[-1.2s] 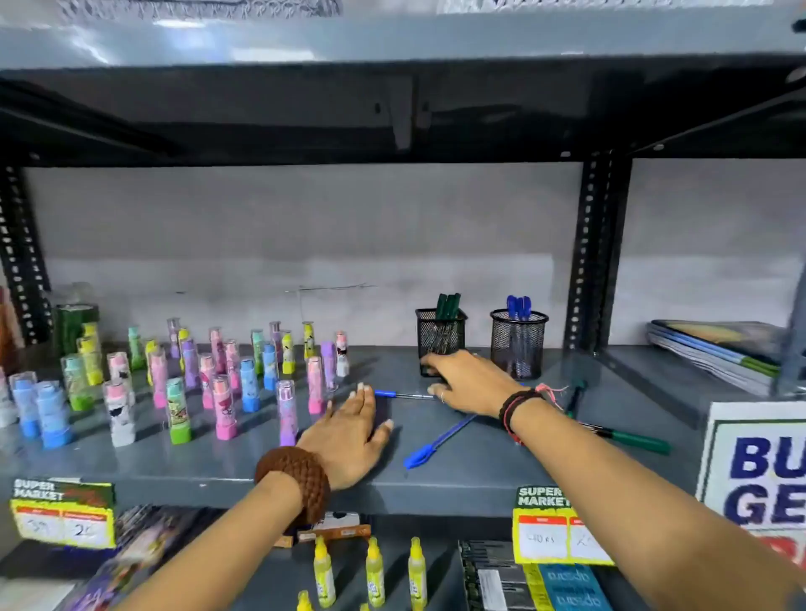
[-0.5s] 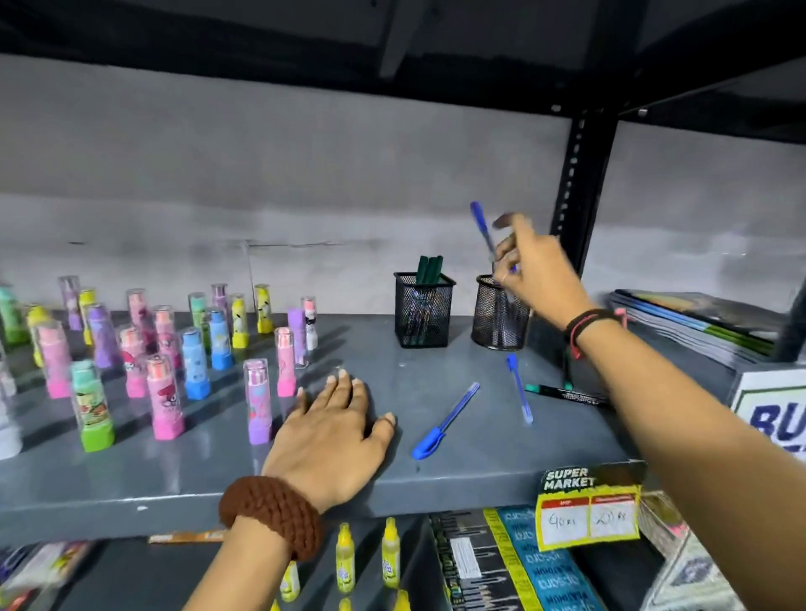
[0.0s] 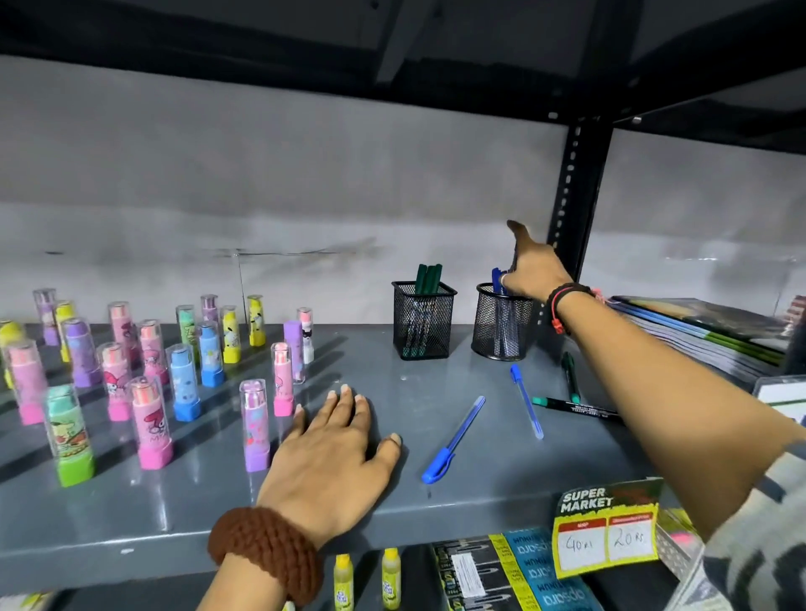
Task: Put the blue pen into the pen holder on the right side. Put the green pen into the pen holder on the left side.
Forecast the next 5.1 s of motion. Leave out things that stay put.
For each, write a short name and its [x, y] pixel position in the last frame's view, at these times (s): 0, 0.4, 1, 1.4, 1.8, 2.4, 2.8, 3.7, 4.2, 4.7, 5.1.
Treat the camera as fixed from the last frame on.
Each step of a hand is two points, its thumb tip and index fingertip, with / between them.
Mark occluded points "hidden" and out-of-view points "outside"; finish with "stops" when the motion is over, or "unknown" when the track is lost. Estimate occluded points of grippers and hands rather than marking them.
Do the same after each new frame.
blue pen: [453, 440] [453, 440] [459, 444] [529, 246] [529, 257] hidden hidden hidden hidden hidden hidden
blue pen: [526, 402] [526, 402] [526, 402] [526, 402] [526, 402] [526, 402] [532, 407] [522, 281] hidden hidden hidden
green pen: [570, 378] [570, 378] [570, 378] [570, 378] [570, 378] [570, 378] [570, 378] [570, 378] [570, 378] [567, 379] [555, 244]
left hand: [396, 424]/[367, 375] [396, 424]/[369, 375] [398, 428]/[377, 380] [403, 433]/[391, 382] stops
right hand: [508, 275]/[510, 221] [503, 277]/[496, 262] [467, 444]/[466, 434] [518, 263]/[526, 263] [515, 263]/[530, 270] [509, 334]/[539, 337] [501, 376]/[528, 381] [518, 256]/[526, 268] [573, 340]/[571, 346] [560, 355]/[577, 334] [569, 225]/[591, 192]

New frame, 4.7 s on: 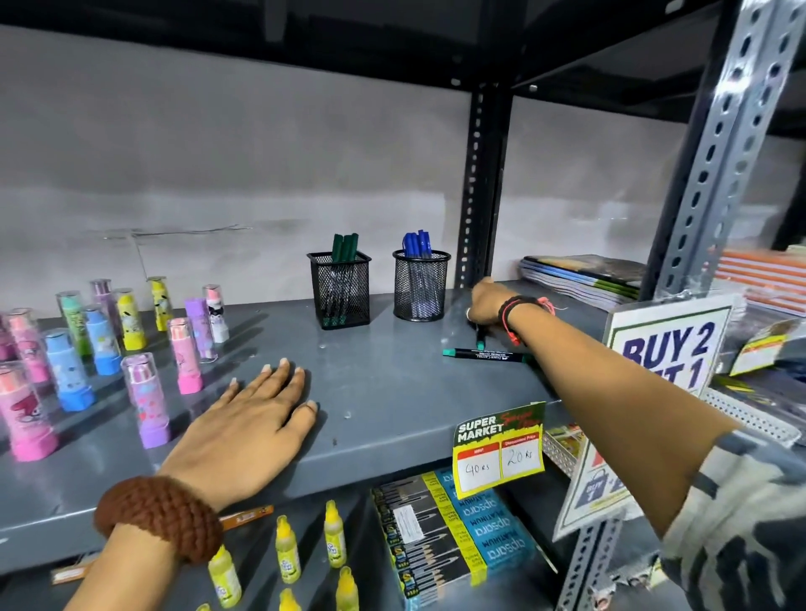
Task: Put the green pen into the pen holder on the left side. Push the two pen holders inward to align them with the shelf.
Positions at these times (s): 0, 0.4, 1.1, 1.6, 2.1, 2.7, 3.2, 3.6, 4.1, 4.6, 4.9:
green pen: [480, 333] [452, 204] [344, 259] hidden hidden hidden hidden hidden hidden hidden hidden
green pen: [495, 355] [495, 355] [495, 355] [495, 355] [505, 360] [434, 287] [357, 203] [346, 256] hidden hidden hidden
left hand: [314, 393]/[308, 349] [313, 393]/[307, 346] [311, 388]/[305, 345] [312, 394]/[306, 347] [313, 393]/[305, 348] [312, 391]/[304, 348] [312, 390]/[303, 343] [310, 389]/[304, 342] [349, 332]/[305, 292] [343, 308]/[293, 286] [353, 308]/[328, 289]
right hand: [472, 311]/[487, 291] [464, 186]/[482, 153] [352, 238]/[354, 220] [438, 299]/[441, 286] [534, 372]/[534, 359] [437, 257]/[436, 245] [367, 172]/[377, 163] [342, 232]/[355, 220] [434, 202]/[450, 198] [402, 280]/[454, 267] [399, 298]/[434, 279]

